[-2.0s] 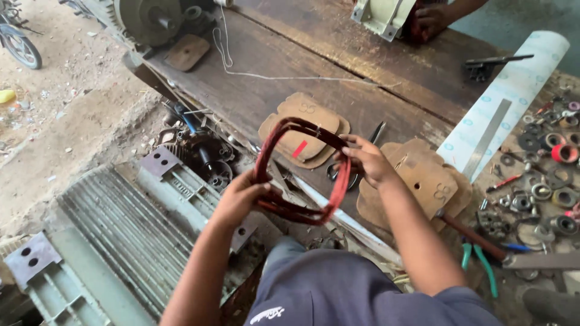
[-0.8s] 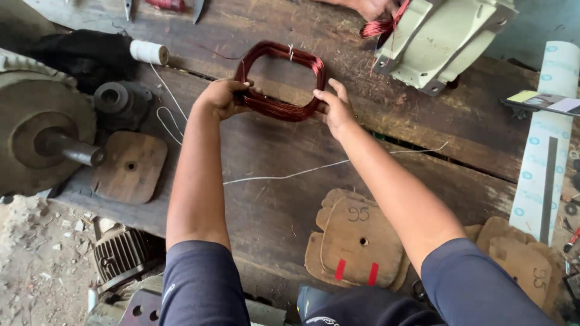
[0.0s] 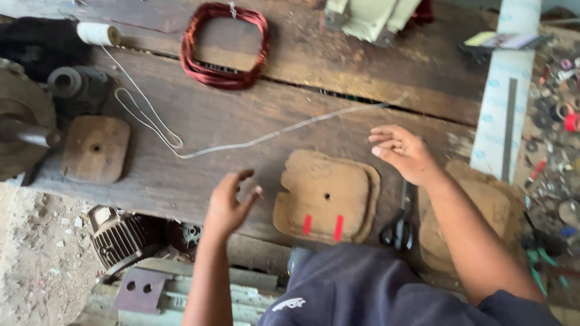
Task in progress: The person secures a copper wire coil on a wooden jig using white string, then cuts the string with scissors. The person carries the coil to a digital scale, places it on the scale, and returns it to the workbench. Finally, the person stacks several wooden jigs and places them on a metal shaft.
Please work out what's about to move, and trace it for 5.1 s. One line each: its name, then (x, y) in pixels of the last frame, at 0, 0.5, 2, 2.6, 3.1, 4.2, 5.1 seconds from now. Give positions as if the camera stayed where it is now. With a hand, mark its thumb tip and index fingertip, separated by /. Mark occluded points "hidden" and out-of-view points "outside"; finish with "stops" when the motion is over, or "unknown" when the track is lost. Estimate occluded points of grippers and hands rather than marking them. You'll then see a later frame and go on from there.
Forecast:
light wooden jig marked 95: (480, 213) (480, 213) (480, 213) (480, 213) (452, 210) (341, 259) (340, 235)
left hand: (259, 188)/(249, 168) (301, 231)/(277, 194) (298, 242)/(288, 203) (381, 242)/(380, 212) (427, 170)/(429, 143) (290, 280)/(272, 267) (285, 257)/(271, 241)
right hand: (375, 152)/(370, 132) (354, 250)/(353, 221) (342, 255)/(349, 227) (446, 256)/(474, 242) (457, 249)/(478, 241) (378, 231)/(377, 221) (384, 212)/(383, 196)

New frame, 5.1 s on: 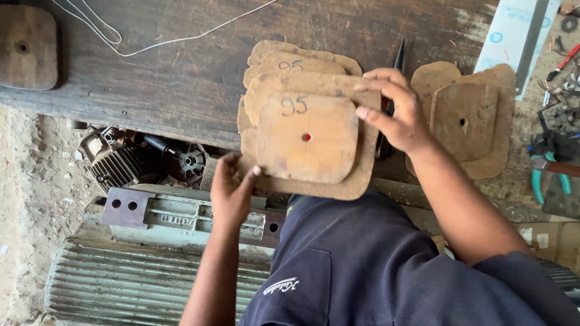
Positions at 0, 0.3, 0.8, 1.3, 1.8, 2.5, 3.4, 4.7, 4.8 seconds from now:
light wooden jig marked 95: (306, 138) (300, 108) (300, 102) (299, 103) (296, 95) (296, 95) (296, 95) hidden hidden
darker wooden jig: (463, 122) (463, 122) (463, 122) (463, 122) (463, 122) (444, 119) (347, 154) (300, 104) (299, 103)
left hand: (257, 170)/(243, 155) (250, 142)/(239, 120) (252, 140)/(240, 119) (251, 141)/(237, 123) (234, 130)/(212, 103) (413, 102)/(406, 60) (297, 172)/(271, 166) (262, 131)/(232, 122) (262, 130)/(232, 122)
right hand: (362, 112)/(361, 92) (356, 86)/(357, 65) (357, 85)/(358, 60) (357, 89)/(358, 64) (402, 129)/(421, 104) (453, 169)/(472, 164) (391, 132)/(409, 120) (347, 83)/(359, 69) (347, 83)/(358, 66)

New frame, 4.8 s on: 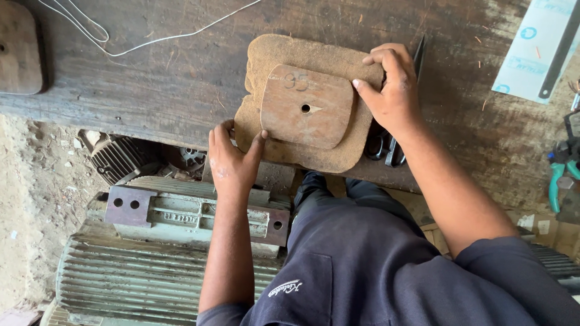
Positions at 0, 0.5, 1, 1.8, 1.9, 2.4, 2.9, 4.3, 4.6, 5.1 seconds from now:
darker wooden jig: (305, 108) (302, 102) (286, 130) (281, 155) (291, 159) (424, 214) (536, 315) outside outside outside
left hand: (266, 134)/(234, 124) (269, 156)/(240, 152) (273, 159)/(258, 154) (273, 177)/(249, 167) (277, 182)/(248, 167) (384, 214)/(364, 169) (499, 294)/(503, 249) (558, 279)/(572, 245) outside outside
right hand: (357, 81)/(370, 64) (298, 50)/(304, 15) (276, 80)/(274, 40) (297, 124)/(287, 74) (315, 128)/(310, 77) (457, 213)/(488, 174) (539, 317)/(571, 299) (548, 301)/(578, 304) outside outside

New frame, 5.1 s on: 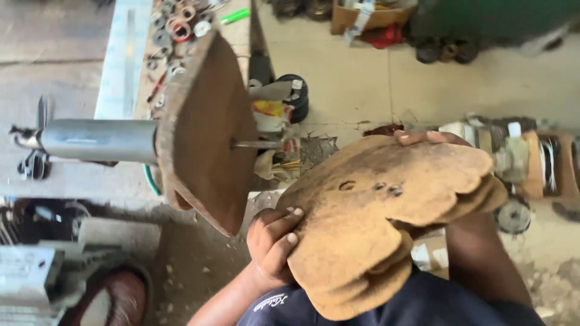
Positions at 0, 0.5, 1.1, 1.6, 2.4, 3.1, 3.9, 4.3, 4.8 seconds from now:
wooden jig with red tape: (381, 213) (336, 134) (320, 126) (256, 124) (228, 130) (227, 136) (233, 141) stops
light wooden jig marked 95: (399, 264) (413, 101) (371, 114) (273, 126) (246, 131) (245, 134) (250, 141) stops
darker wooden jig: (390, 290) (387, 213) (384, 125) (292, 127) (266, 134) (264, 137) stops
left hand: (308, 238)/(291, 236) (316, 228)/(294, 230) (322, 205)/(298, 227) (286, 193)/(235, 223) (277, 191)/(214, 230) (272, 189)/(210, 223) (278, 187)/(225, 212) (281, 185)/(218, 217) (285, 191)/(210, 214)
right hand: (447, 168)/(432, 131) (383, 97)/(338, 55) (326, 53)/(305, 56) (300, 101)/(255, 52) (286, 112)/(251, 55) (282, 114)/(243, 52) (284, 112)/(248, 61) stops

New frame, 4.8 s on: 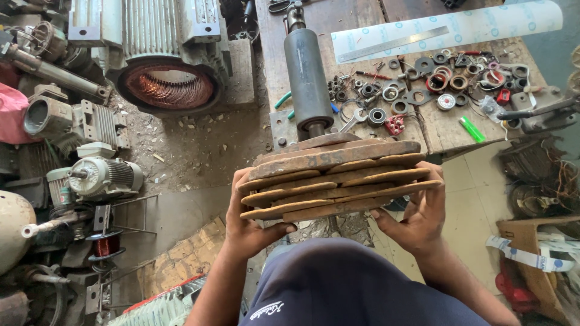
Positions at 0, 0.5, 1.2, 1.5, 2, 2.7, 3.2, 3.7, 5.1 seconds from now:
wooden jig with red tape: (330, 171) (329, 170) (330, 164) (331, 163) (330, 163) (332, 162) (331, 161) (329, 159) (306, 117)
light wooden jig marked 95: (334, 186) (334, 185) (334, 179) (335, 178) (334, 178) (338, 176) (337, 175) (333, 173) (305, 126)
darker wooden jig: (339, 203) (337, 203) (337, 198) (337, 198) (336, 199) (339, 197) (338, 197) (336, 195) (315, 168)
left hand: (294, 230)/(261, 169) (279, 243)/(262, 167) (269, 226)/(263, 175) (274, 233)/(261, 160) (280, 233)/(259, 153) (297, 230)/(272, 172) (300, 229)/(271, 170) (301, 222)/(273, 177) (320, 200)/(310, 185)
right hand: (373, 211)/(417, 167) (376, 210)/(415, 164) (376, 207)/(420, 158) (377, 206)/(419, 154) (378, 205)/(419, 153) (376, 204)/(420, 154) (376, 204)/(421, 153) (376, 205)/(420, 154) (350, 175)/(352, 164)

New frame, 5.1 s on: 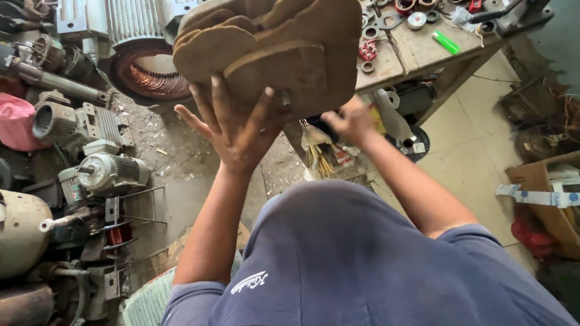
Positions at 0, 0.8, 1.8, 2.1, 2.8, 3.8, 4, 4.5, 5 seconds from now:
wooden jig with red tape: (254, 14) hidden (279, 21) (288, 18) (294, 21) (304, 19) (304, 23) (301, 35) (295, 39)
light wooden jig marked 95: (256, 24) hidden (288, 33) (297, 30) (305, 30) (312, 32) (313, 38) (307, 48) (299, 53)
darker wooden jig: (275, 72) (268, 63) (300, 70) (308, 68) (314, 66) (323, 63) (320, 70) (311, 78) (303, 81)
metal washer: hidden hidden (315, 138) (312, 111) (320, 102) hidden hidden hidden hidden
small metal nut: hidden hidden hidden hidden hidden hidden hidden (345, 161) (340, 128)
left hand: (288, 113)/(270, 87) (287, 105)/(262, 75) (295, 113)/(286, 94) (295, 114)/(290, 95) (293, 115)/(295, 94) (297, 111)/(298, 92) (295, 116)/(298, 95) (298, 122)/(293, 101) (292, 120)/(289, 103)
right hand: (328, 108)/(329, 97) (276, 118)/(272, 89) (323, 146)/(322, 138) (315, 116)/(314, 110) (325, 111)/(332, 105) (247, 87)/(247, 69) (235, 111)/(238, 105) (352, 162)/(344, 154) (350, 135)/(340, 119)

